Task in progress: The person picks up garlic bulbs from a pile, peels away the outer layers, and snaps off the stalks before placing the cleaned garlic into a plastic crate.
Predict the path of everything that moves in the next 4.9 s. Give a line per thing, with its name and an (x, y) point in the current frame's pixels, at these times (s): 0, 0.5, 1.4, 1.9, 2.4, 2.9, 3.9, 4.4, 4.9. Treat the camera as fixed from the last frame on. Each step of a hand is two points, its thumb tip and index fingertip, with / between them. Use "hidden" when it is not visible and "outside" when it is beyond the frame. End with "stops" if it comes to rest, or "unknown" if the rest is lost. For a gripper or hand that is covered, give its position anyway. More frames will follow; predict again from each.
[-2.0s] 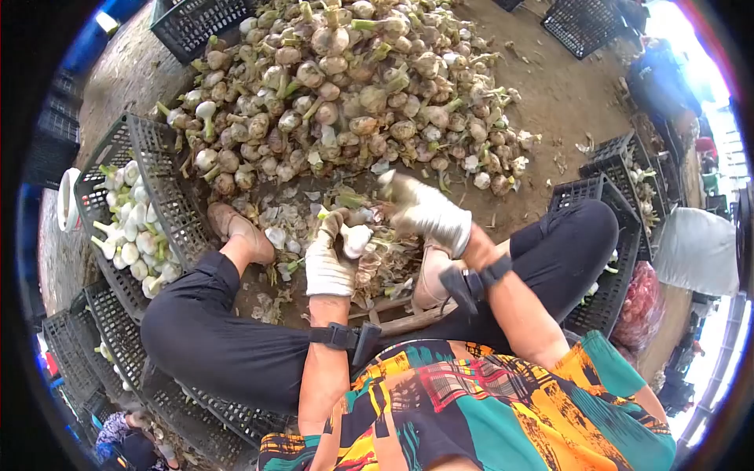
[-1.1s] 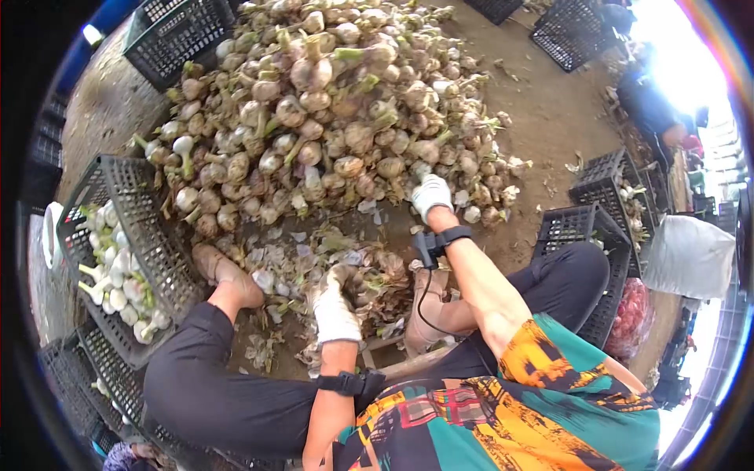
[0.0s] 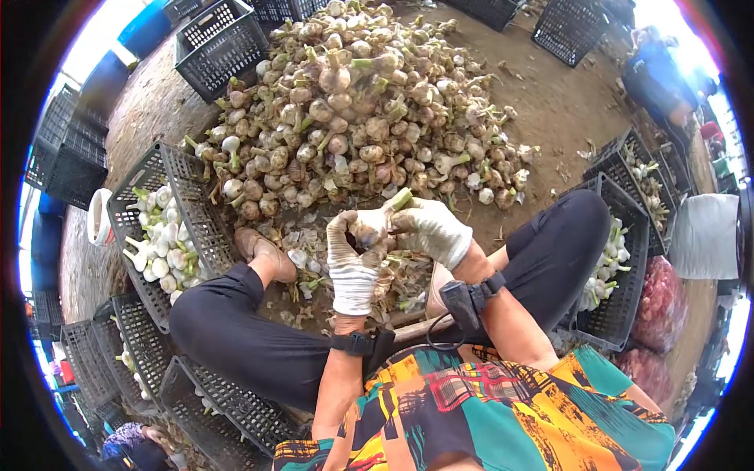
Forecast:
garlic bulb with thick green stalk: (371, 225) (362, 236) (353, 245) (353, 236) (282, 237) hidden hidden hidden hidden
garlic bulb with pale green stalk: hidden hidden hidden hidden hidden hidden (383, 229) (376, 240) (372, 240)
left hand: (384, 237)/(358, 216) (330, 223)/(367, 231) (360, 237)/(361, 228) (326, 237)/(333, 232) (257, 234)/(277, 226) (357, 258)/(357, 233) (397, 246)/(371, 219) (351, 231)/(377, 239) (361, 232)/(369, 224)
right hand: (396, 218)/(389, 210) (389, 227)/(380, 204) (389, 244)/(391, 232) (382, 263)/(369, 250) (398, 226)/(397, 220) (466, 154)/(474, 156) (407, 218)/(398, 214) (398, 229)/(388, 220) (395, 239)/(388, 234)

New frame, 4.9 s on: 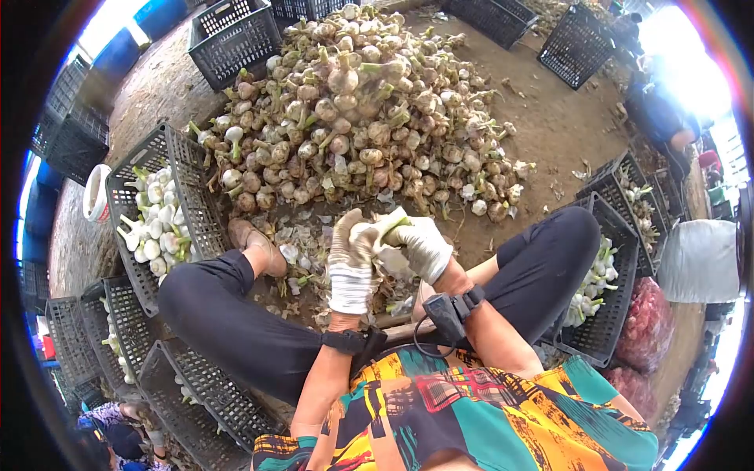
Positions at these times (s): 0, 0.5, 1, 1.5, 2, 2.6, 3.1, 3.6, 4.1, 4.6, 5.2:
garlic bulb with pale green stalk: (366, 237) (355, 241) (372, 237) (356, 234) (356, 242) (333, 241) (163, 205) hidden hidden hidden hidden
garlic bulb with slim stalk: hidden hidden hidden hidden hidden hidden hidden hidden (348, 233) (371, 242) (358, 240)
left hand: (356, 228)/(364, 222) (363, 232)/(362, 225) (337, 226)/(352, 225) (335, 236)/(330, 214) (336, 228)/(340, 221) (304, 223)/(324, 224) (175, 240)/(186, 220) (328, 227)/(341, 233) (342, 224)/(342, 204) (354, 229)/(357, 218) (336, 224)/(345, 220)
right hand: (388, 238)/(382, 233) (388, 243)/(384, 238) (385, 253)/(389, 254) (400, 218)/(390, 209) (387, 234)/(377, 226) (388, 279)/(380, 273) (405, 206)/(410, 204) (387, 200)/(394, 195) (381, 210)/(376, 206) (389, 225)/(381, 221) (378, 227)/(371, 221)

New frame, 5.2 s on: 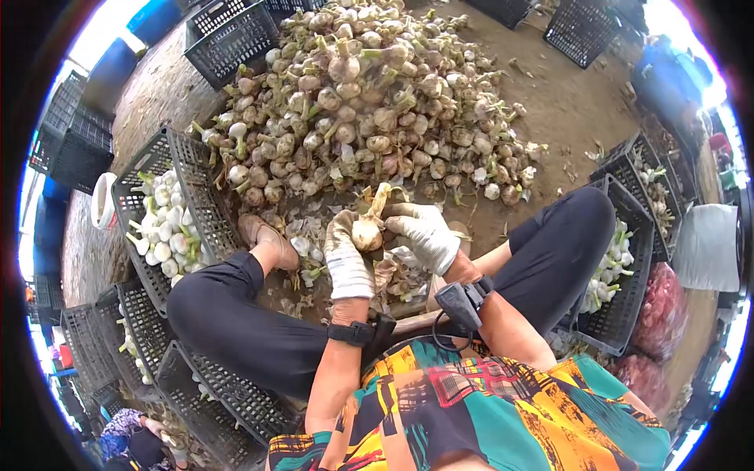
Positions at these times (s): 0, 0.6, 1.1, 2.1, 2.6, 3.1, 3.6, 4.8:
garlic bulb with slim stalk: (368, 232) (380, 233) (379, 232) (384, 224) (377, 232) (383, 239) (337, 237) (365, 230)
left hand: (344, 216)/(353, 211) (367, 217)/(370, 216) (365, 216)/(369, 214) (365, 204)/(369, 201) (349, 215)/(370, 215) (354, 216)/(372, 214) (301, 215)/(318, 219) (309, 221)/(324, 218)
right hand: (387, 217)/(379, 211) (395, 214)/(387, 215) (395, 223)/(384, 213) (391, 221)/(389, 218) (405, 219)/(397, 218) (419, 208)/(416, 206) (385, 252)/(371, 220) (356, 232)/(358, 218)

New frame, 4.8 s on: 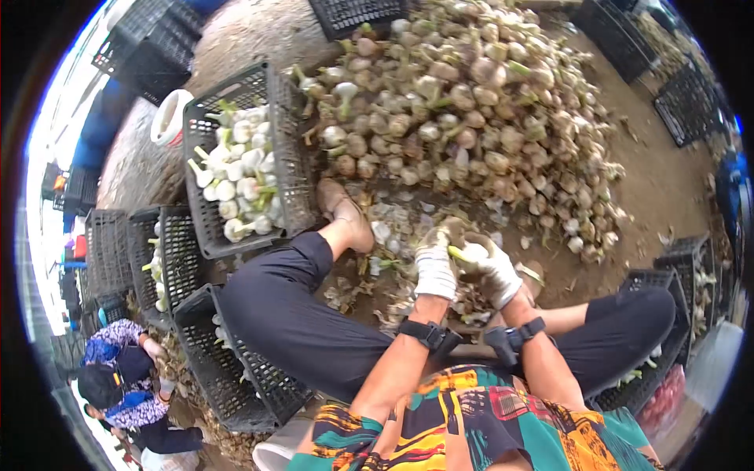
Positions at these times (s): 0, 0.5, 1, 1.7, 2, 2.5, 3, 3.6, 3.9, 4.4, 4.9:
garlic bulb with slim stalk: (474, 254) (274, 111) hidden hidden hidden hidden hidden hidden hidden hidden hidden
large garlic bulb with long stalk: (489, 73) (489, 73) (489, 73) (489, 73) (489, 73) (470, 133) (485, 248) (493, 260) (491, 251) (462, 252) (466, 260)
left hand: (421, 226)/(437, 228) (446, 247)/(435, 237) (469, 240)/(458, 233) (443, 215)/(444, 207) (438, 245)/(443, 251) (437, 196)/(412, 174) (500, 254)/(490, 225) (511, 270)/(500, 237) (509, 270)/(495, 234) (451, 231)/(473, 243) (456, 233)/(477, 252)
right hand: (465, 254)/(465, 236) (394, 151)/(392, 125) (453, 186)/(438, 194) (476, 188)/(446, 213) (463, 175)/(451, 162) (482, 117)/(482, 117) (519, 243)/(509, 232) (528, 254)/(515, 243) (526, 261)/(512, 239) (498, 255)/(490, 240) (511, 280)/(500, 272)

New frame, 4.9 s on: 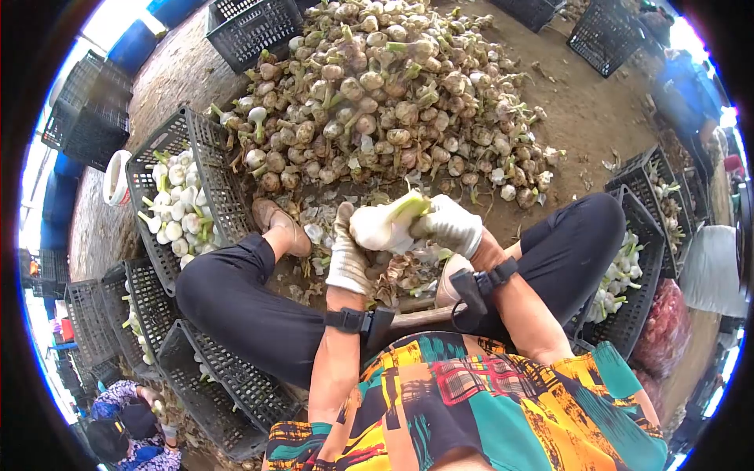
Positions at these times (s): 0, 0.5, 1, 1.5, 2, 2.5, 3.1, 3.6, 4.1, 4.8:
large garlic bulb with long stalk: (373, 227) (383, 226) (388, 233) (370, 223) (372, 224) (377, 232) (368, 234) (372, 224) (362, 230) (174, 176)
left hand: (346, 202)/(377, 216) (370, 208)/(372, 203) (358, 215)/(371, 209) (354, 210)/(360, 200) (360, 205)/(359, 200) (350, 212)/(358, 208) (354, 210)/(370, 208) (346, 205)/(361, 210) (330, 205)/(348, 216) (213, 222)/(229, 207)
right hand: (415, 231)/(403, 227) (416, 234)/(407, 230) (406, 225)/(405, 223) (400, 202)/(395, 184) (399, 215)/(389, 204) (392, 241)/(385, 228) (396, 242)/(390, 241) (385, 233)/(384, 203) (387, 237)/(387, 217) (400, 207)/(407, 207)

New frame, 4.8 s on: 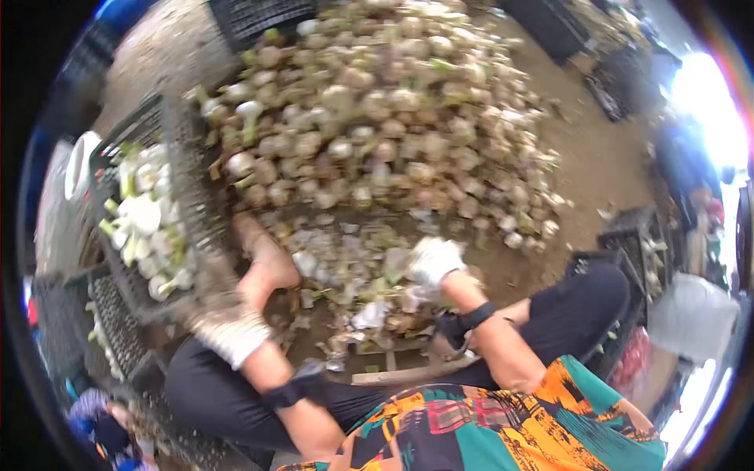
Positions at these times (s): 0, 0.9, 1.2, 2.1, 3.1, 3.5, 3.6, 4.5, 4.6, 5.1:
large garlic bulb with thick stalk: hidden (377, 282) (418, 303) (418, 303) (421, 311) (373, 299) (367, 288) (146, 237) hidden hidden
left hand: (200, 284)/(218, 261) (362, 299)/(375, 281) (449, 328)/(409, 285) (388, 284)/(425, 291) (417, 295)/(416, 281) (330, 286)/(356, 285) (326, 280)/(351, 266) (225, 272)/(243, 254) (295, 259)/(310, 252) (375, 251)/(382, 255)
right hand: (418, 262)/(424, 260) (424, 295)/(423, 243) (444, 291)/(432, 272) (440, 289)/(427, 281) (443, 345)/(433, 337) (453, 321)/(443, 308) (437, 323)/(429, 301) (434, 199)/(438, 184) (451, 154)/(461, 141) (457, 79)/(459, 71)

